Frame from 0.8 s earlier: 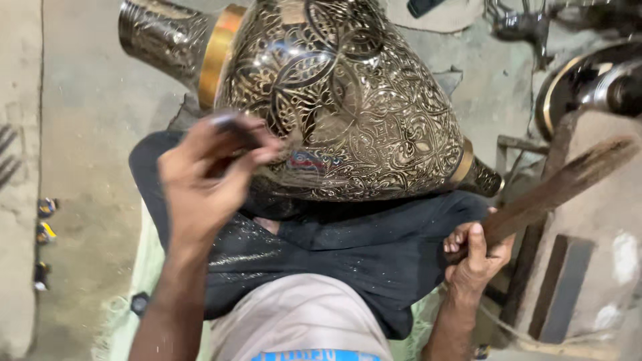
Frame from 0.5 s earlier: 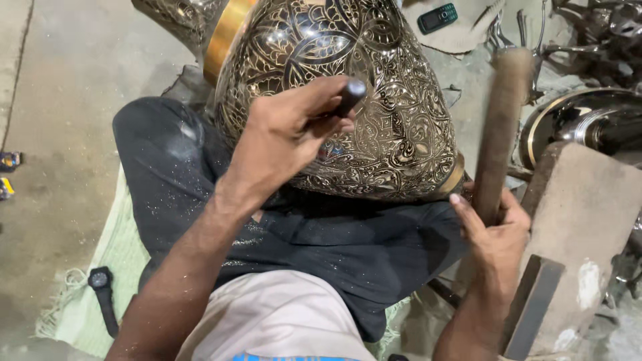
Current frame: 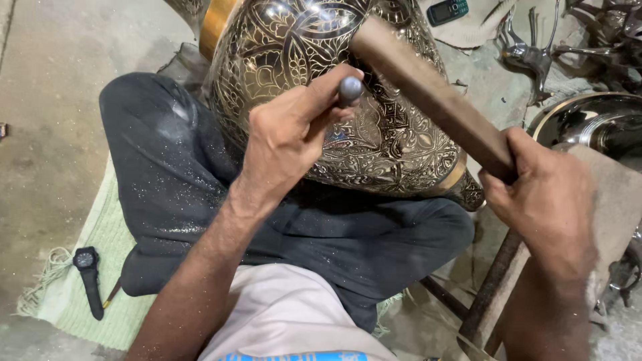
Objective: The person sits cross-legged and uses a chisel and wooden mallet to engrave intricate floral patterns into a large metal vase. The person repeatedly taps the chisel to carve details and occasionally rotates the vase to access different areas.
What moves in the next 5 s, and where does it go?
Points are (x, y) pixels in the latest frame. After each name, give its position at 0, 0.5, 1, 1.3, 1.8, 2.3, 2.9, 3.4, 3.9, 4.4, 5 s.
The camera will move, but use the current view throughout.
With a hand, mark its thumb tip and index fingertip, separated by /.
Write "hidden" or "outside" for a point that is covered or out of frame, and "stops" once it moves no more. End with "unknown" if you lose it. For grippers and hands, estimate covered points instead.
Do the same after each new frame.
dark metal chisel: (345, 95) (343, 86) (350, 88) (349, 94) (358, 92) (364, 98) (374, 102) (373, 109) (370, 110) (373, 117) (372, 124)
wooden mallet stick: (436, 100) (464, 72) (457, 79) (422, 93) (553, 81) (427, 94) (477, 95) (436, 117) (442, 124) (458, 125) (516, 159)
left hand: (350, 108)/(354, 70) (344, 100)/(341, 74) (347, 101)/(352, 70) (348, 100)/(354, 69) (349, 108)/(360, 71) (351, 114)/(367, 79) (352, 114)/(377, 80) (337, 127)/(382, 86) (337, 123)/(382, 87) (351, 128)/(383, 97) (353, 131)/(383, 107)
right hand: (487, 171)/(500, 156) (498, 142)/(509, 126) (502, 143)/(510, 122) (496, 141)/(508, 127) (488, 147)/(494, 141) (492, 162)/(495, 143) (472, 154)/(480, 146) (474, 162)/(483, 156) (443, 183)/(459, 172) (430, 189)/(449, 164) (448, 192)/(458, 180)

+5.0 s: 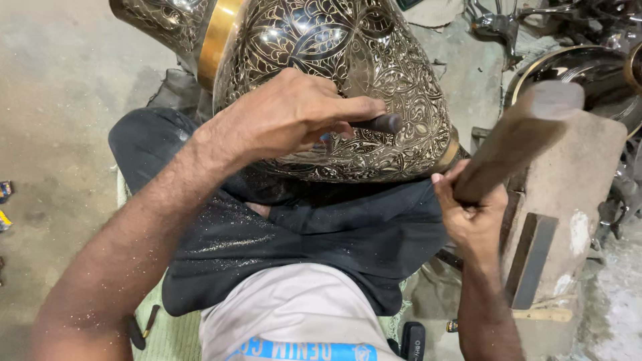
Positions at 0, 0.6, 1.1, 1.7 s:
dark metal chisel: (371, 122) (370, 134) (370, 144) (357, 151)
wooden mallet stick: (514, 145) (501, 174) (435, 162) (410, 171)
left hand: (351, 130)/(382, 106) (324, 140)/(384, 117) (337, 129)/(388, 123) (335, 156)/(371, 138)
right hand: (448, 182)/(457, 169) (428, 180)/(443, 177) (419, 186)/(431, 190) (405, 190)/(421, 192)

